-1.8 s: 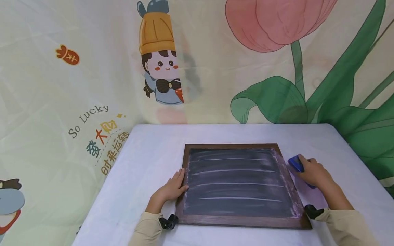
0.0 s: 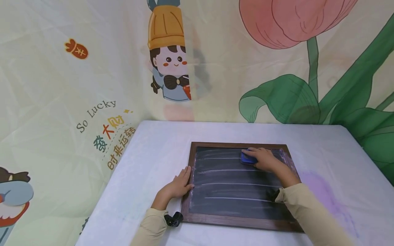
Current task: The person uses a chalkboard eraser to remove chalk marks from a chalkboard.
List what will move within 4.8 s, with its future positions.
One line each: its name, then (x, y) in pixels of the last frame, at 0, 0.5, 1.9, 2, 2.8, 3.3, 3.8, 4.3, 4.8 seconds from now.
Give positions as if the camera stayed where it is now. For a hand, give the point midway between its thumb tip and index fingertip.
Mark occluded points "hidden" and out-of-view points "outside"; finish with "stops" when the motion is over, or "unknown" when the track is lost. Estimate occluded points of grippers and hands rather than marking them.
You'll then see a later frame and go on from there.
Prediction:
blue chalkboard eraser: (251, 157) (231, 156) (219, 157) (225, 157) (280, 159) (288, 160) (294, 172) stops
right hand: (248, 158) (228, 157) (215, 157) (221, 156) (278, 159) (285, 161) (292, 175) (290, 174) (287, 174)

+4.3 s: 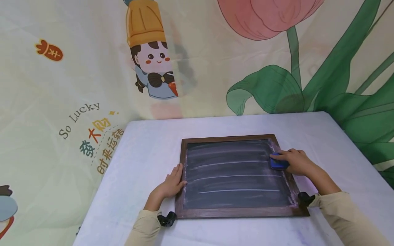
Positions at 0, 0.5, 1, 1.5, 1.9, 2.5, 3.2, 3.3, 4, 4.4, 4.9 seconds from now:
blue chalkboard eraser: (281, 162) (279, 162) (257, 162) (229, 163) (200, 167) (210, 166) (253, 162) (260, 162) (281, 162) (286, 173) (285, 174)
right hand: (278, 163) (276, 163) (254, 163) (225, 164) (196, 168) (206, 167) (251, 162) (258, 162) (279, 165) (283, 175) (280, 176)

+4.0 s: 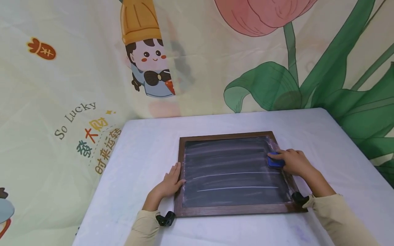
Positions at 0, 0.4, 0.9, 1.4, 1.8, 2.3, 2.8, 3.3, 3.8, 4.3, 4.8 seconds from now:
blue chalkboard eraser: (279, 159) (284, 170) (282, 171) (254, 171) (224, 172) (196, 176) (194, 177) (209, 174) (243, 171) (279, 171) (284, 174)
right hand: (277, 162) (280, 172) (278, 173) (250, 172) (219, 174) (191, 177) (189, 178) (204, 176) (238, 173) (274, 173) (280, 176)

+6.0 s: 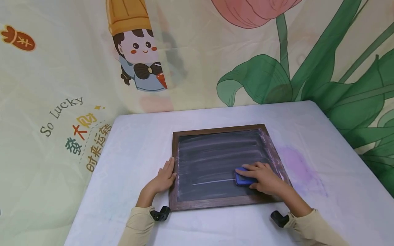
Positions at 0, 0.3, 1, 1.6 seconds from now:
blue chalkboard eraser: (247, 177) (216, 181) (188, 184) (241, 177)
right hand: (242, 180) (210, 183) (182, 186) (236, 178)

